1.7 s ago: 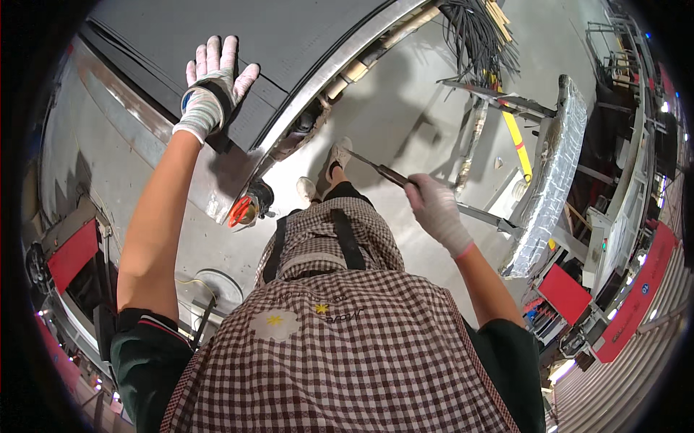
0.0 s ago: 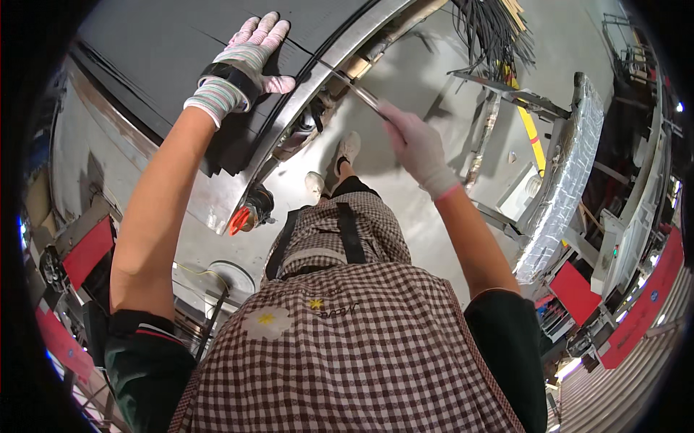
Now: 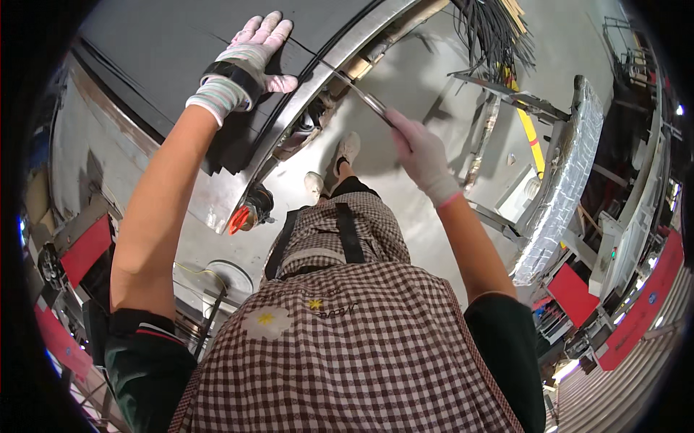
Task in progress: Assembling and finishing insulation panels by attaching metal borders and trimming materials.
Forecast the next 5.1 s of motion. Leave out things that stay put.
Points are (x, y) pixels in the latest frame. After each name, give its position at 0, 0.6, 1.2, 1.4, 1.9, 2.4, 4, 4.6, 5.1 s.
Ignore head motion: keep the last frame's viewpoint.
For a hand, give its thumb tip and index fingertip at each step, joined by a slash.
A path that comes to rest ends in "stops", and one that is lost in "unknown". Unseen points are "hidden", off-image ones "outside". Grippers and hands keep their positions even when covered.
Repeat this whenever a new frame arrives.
long knife with dark handle: (368, 100) (208, 218) (162, 178) (162, 178) hidden hidden hidden hidden hidden
narrow dark foam strip: hidden (157, 121) (157, 121) (157, 121) (157, 121) hidden (232, 101) (259, 120) hidden
trestle stand with wrinkled foil top: (569, 182) (569, 182) (569, 182) (569, 182) (569, 182) (569, 182) (569, 182) (569, 182) (549, 167)
left hand: (285, 82)/(289, 19) (199, 192)/(214, 193) (174, 185)/(151, 187) (216, 145)/(194, 116) (243, 140)/(245, 76) unknown
right hand: (394, 131)/(387, 111) (249, 223)/(231, 198) (263, 102)/(275, 113) (259, 101)/(267, 107) (245, 103)/(257, 101) (241, 100)/(261, 103) (319, 156)/(327, 131) (515, 218)/(513, 217) (554, 219)/(535, 221)

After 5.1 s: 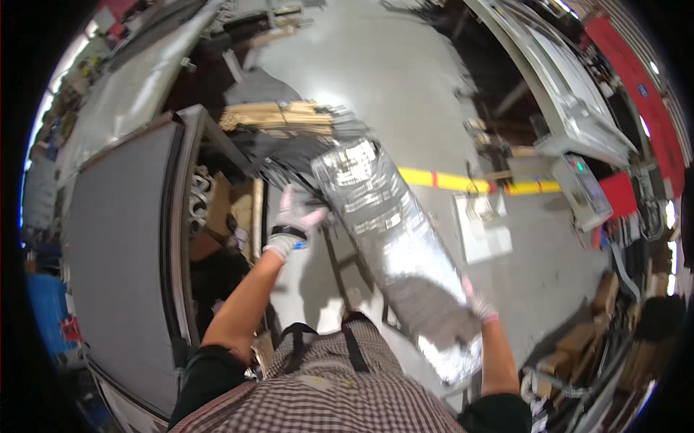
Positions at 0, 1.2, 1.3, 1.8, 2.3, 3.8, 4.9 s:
tan-brown long bar: hidden (521, 9) (521, 9) (521, 9) (516, 1) (578, 50) hidden
left hand: (309, 216)/(282, 190) (334, 94)/(329, 95) (305, 91)/(305, 94) (378, 35)/(372, 41) (380, 19)/(376, 29) (436, 12)/(433, 15) outside
right hand: (459, 277)/(458, 285) (471, 126)/(475, 132) (467, 76)/(470, 81) (486, 10)/(490, 12) (499, 0)/(500, 1) (550, 49)/(557, 49) outside

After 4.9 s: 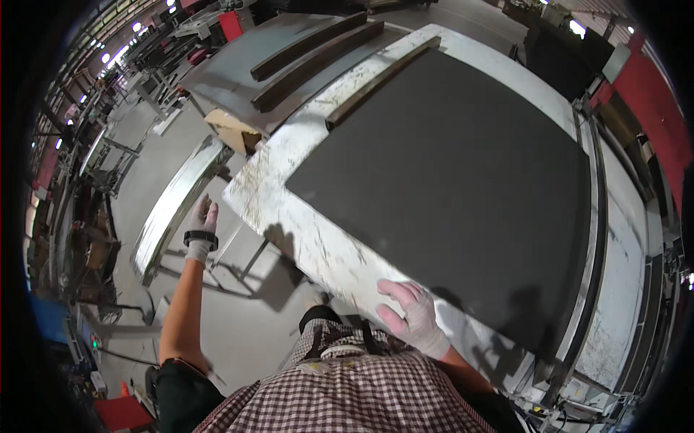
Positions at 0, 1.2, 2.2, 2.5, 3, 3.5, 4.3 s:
rusty square metal tube: (320, 63) (241, 68) (618, 270) (591, 245) (577, 257) (596, 230) (548, 178)
rusty square metal tube: (380, 80) (380, 80) (380, 80) (380, 80) (380, 80) (370, 82) (301, 62)
stack of dark gray foam panels: (466, 184) (466, 184) (466, 184) (466, 184) (466, 184) (454, 185) (396, 143)
left hand: (214, 206)/(205, 193) (208, 211)/(218, 203) (327, 253)/(324, 235) (292, 248)/(281, 243) (275, 203)/(290, 202) (316, 125)/(296, 114) (252, 104)/(241, 102)
right hand: (379, 308)/(384, 284) (273, 105)/(271, 112) (614, 278)/(620, 277) (594, 256)/(593, 258) (595, 264)/(589, 265) (585, 264)/(581, 272) (534, 194)/(541, 206)

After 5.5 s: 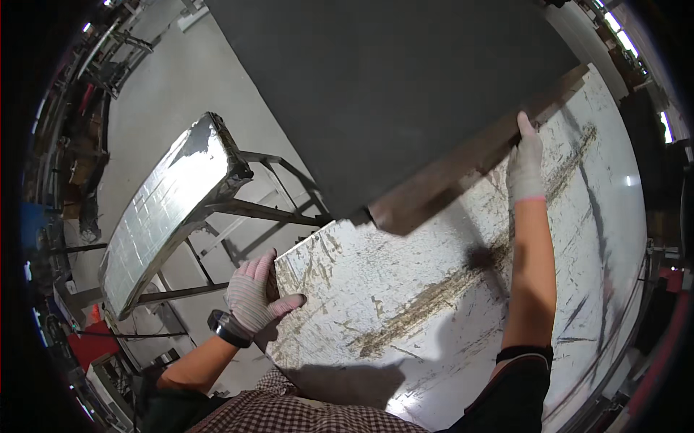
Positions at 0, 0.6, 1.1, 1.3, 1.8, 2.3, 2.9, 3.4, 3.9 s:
rusty square metal tube: (488, 149) (481, 97) (567, 218) (533, 290) (449, 344) hidden hidden (505, 262) (505, 262)
stack of dark gray foam panels: (396, 70) (407, 34) (418, 19) stops
trestle stand with shiny foil top: (163, 206) (163, 206) (163, 206) (163, 206) (165, 204) (129, 128) (167, 60) (147, 53) (147, 53)
left hand: (303, 306)/(268, 251) (304, 303)/(276, 250) (156, 338)/(145, 338) (132, 309)/(134, 307) (99, 262)/(109, 256) (93, 119)/(100, 116) (136, 54)/(157, 41) (134, 43)/(133, 49) outside
right hand: (523, 112)/(514, 111) (367, 157)/(432, 141) (512, 339)/(518, 331) (451, 396)/(459, 388) (340, 324)/(343, 325) (140, 92)/(156, 85) (170, 38)/(180, 46) outside outside

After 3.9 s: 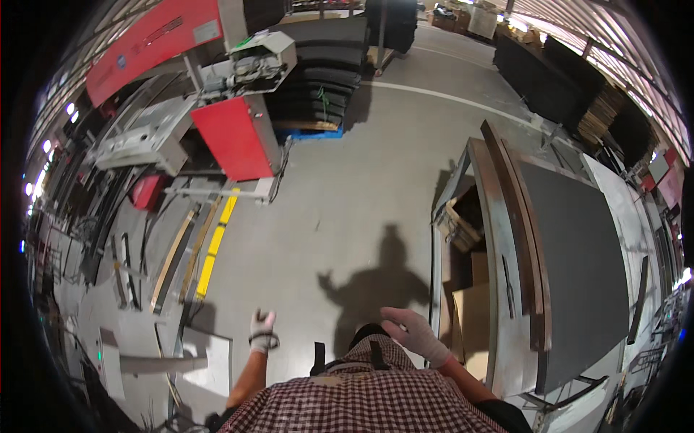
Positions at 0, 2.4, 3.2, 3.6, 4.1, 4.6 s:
large flexible gray foam sheet: hidden (317, 37) (367, 33) (371, 43) (387, 51) (414, 37)
left hand: (268, 321)/(257, 318) (307, 67)/(305, 79) (398, 60)/(390, 64) (397, 75)/(399, 83) (439, 77)/(436, 84) (466, 66)/(464, 68)
right hand: (379, 329)/(378, 314) (338, 21)/(338, 24) (384, 23)/(382, 28) (380, 28)/(378, 32) (413, 43)/(411, 44) (420, 35)/(416, 38)

